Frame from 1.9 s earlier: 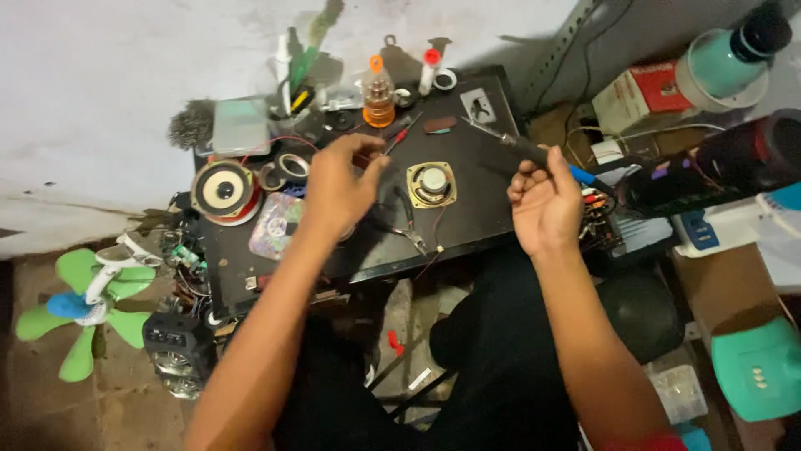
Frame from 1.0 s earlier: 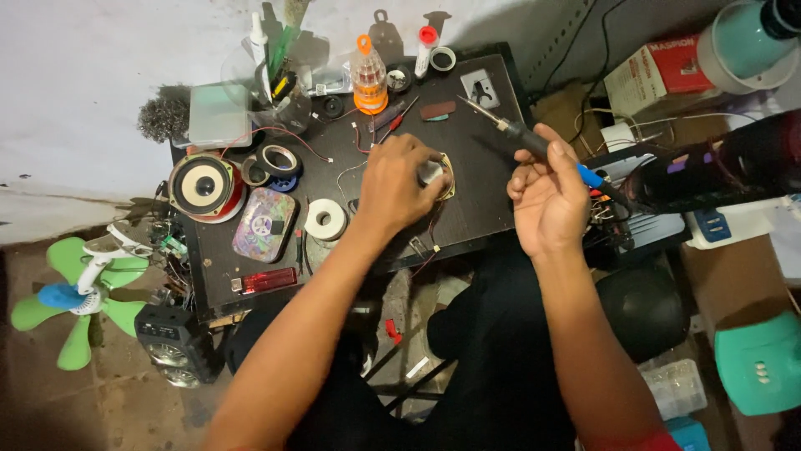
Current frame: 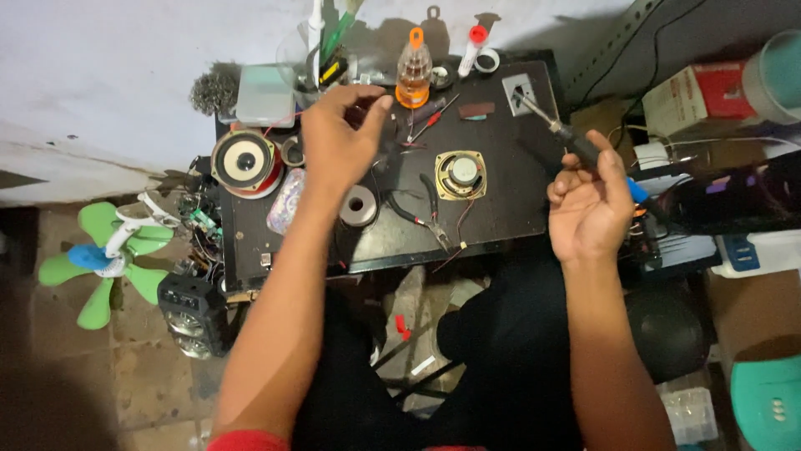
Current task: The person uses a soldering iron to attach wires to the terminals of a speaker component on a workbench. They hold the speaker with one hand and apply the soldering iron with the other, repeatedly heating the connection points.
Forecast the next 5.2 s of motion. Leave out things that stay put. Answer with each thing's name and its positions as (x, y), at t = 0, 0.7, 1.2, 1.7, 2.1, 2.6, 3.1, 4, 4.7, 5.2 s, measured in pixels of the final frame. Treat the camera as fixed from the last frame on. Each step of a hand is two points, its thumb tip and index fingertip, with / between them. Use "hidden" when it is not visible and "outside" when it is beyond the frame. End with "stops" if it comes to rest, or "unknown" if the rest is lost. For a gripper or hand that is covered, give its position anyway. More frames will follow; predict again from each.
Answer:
blue and black soldering iron: (584, 150) (587, 151) (584, 149) (584, 150) (585, 152) (571, 163) (572, 166) (574, 168) (570, 174) (561, 208)
short black wire: hidden hidden hidden (423, 169) (452, 167) (461, 163) (465, 166) stops
left hand: (386, 99)/(382, 93) (414, 197)/(409, 185) (411, 183)/(408, 182) (425, 175)/(426, 167) (449, 168)/(450, 169) (452, 166)/(454, 163) (455, 172)/(458, 168) (463, 170)/(461, 166) stops
right hand: (609, 157)/(596, 136) (611, 156)/(596, 135) (611, 156)/(597, 137) (608, 157)/(593, 137) (583, 154)/(586, 135) (589, 152)/(568, 153) (593, 153)/(569, 157) (594, 157)/(572, 160) (579, 162)/(565, 166) (561, 209)/(554, 193)

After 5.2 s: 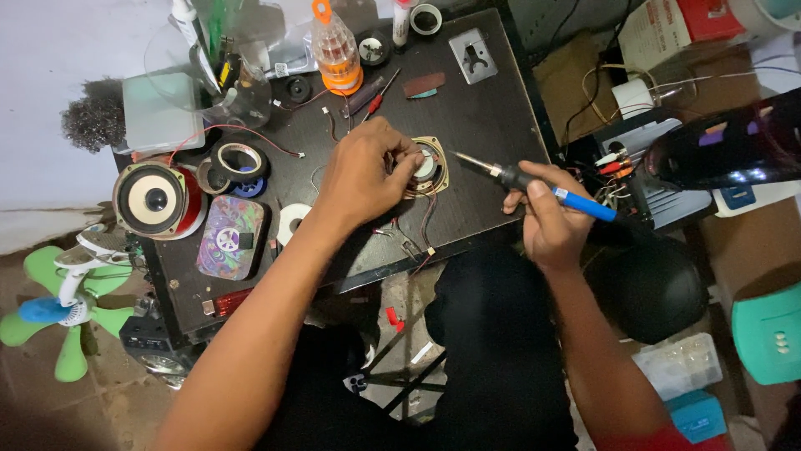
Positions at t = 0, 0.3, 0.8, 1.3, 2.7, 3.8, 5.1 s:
blue and black soldering iron: (532, 185) (522, 194) (518, 209) (512, 210) (507, 218) stops
right hand: (532, 187)/(523, 168) (519, 195)/(513, 174) (511, 206)/(510, 184) (503, 208)/(500, 187) (497, 213)/(493, 193) stops

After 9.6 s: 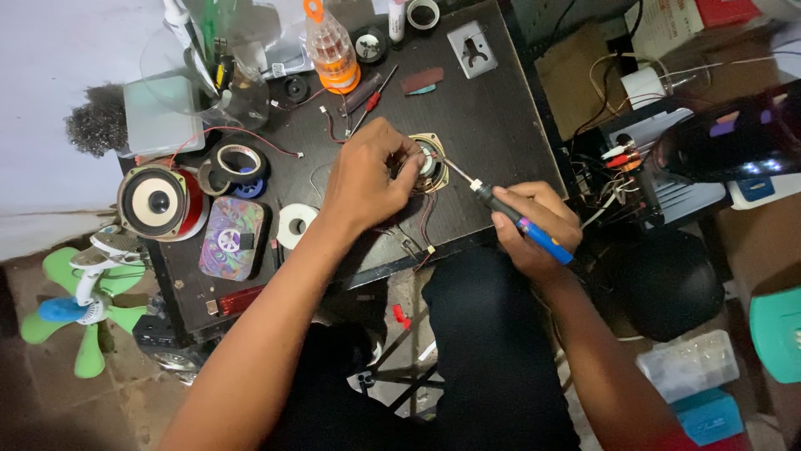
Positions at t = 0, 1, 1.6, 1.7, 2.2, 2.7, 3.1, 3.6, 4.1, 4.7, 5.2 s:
blue and black soldering iron: (508, 213) (530, 86) (493, 82) (480, 78) (480, 77) (479, 76) (476, 82) stops
left hand: (415, 159)/(413, 157) (406, 155)/(404, 156) (410, 157)/(407, 157) (410, 155)/(406, 154) (404, 157)/(403, 153) (407, 160)/(406, 158) (406, 161)/(398, 164) stops
right hand: (497, 209)/(496, 188) (545, 59)/(517, 88) (490, 55)/(480, 87) (473, 54)/(469, 87) (474, 53)/(468, 83) (468, 57)/(469, 90) stops

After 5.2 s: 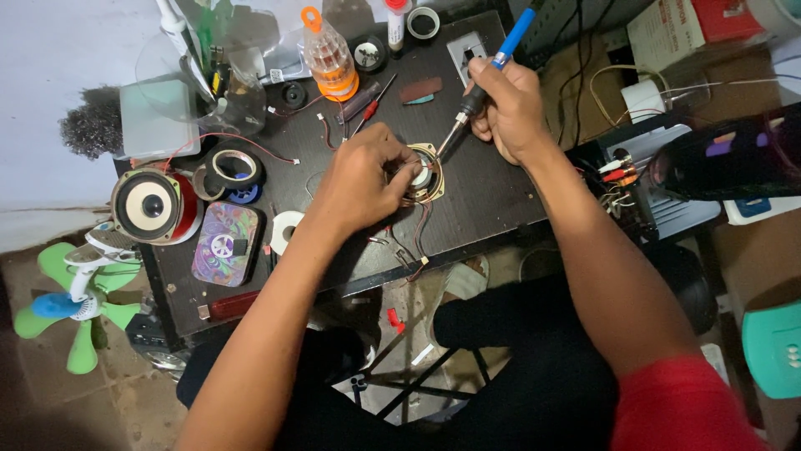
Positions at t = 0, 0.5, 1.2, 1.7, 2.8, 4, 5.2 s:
blue and black soldering iron: (482, 90) (481, 91) (481, 90) (483, 88) (487, 87) (489, 87) (496, 80)
short black wire: (423, 165) (422, 166) (422, 165) (422, 165) (423, 166) (425, 169) (423, 183)
left hand: (411, 165)/(409, 168) (412, 166)/(408, 167) (414, 167)/(410, 169) (413, 167)/(409, 167) (413, 169)/(408, 168) (414, 174)/(410, 171) (360, 135)/(365, 130)
right hand: (474, 64)/(473, 97) (472, 64)/(473, 98) (470, 64)/(473, 99) (475, 61)/(473, 95) (478, 60)/(477, 95) (481, 58)/(478, 95) (497, 49)/(486, 84)

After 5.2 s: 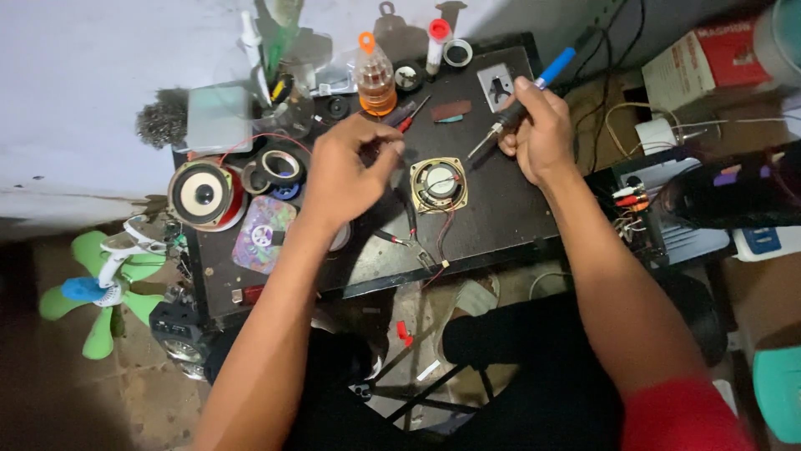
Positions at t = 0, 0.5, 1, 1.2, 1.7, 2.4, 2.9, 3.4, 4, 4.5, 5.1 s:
blue and black soldering iron: (519, 106) (523, 106) (541, 124) (541, 131) (533, 129) (533, 128) (529, 127) stops
short red wire: hidden hidden (410, 166) (415, 168) (435, 181) (451, 202) (442, 196) (437, 193) (443, 195) (444, 187) (442, 183)
left hand: (396, 144)/(400, 141) (289, 171)/(292, 165) (402, 181)/(395, 168) (404, 180)/(405, 177) (421, 183)/(427, 183) (446, 206)/(445, 205) (436, 195)/(439, 196) (431, 193)/(430, 196) (437, 197)/(437, 198) (438, 189)/(441, 188) (436, 183)/(437, 176)
right hand: (521, 79)/(510, 109) (536, 86)/(512, 105) (550, 104)/(525, 123) (551, 108)/(527, 131) (539, 107)/(520, 131) (540, 105)/(522, 130) (538, 105)/(520, 128) (538, 103)/(518, 128) (536, 105)/(520, 129) (535, 103)/(516, 131) (530, 104)/(515, 135)

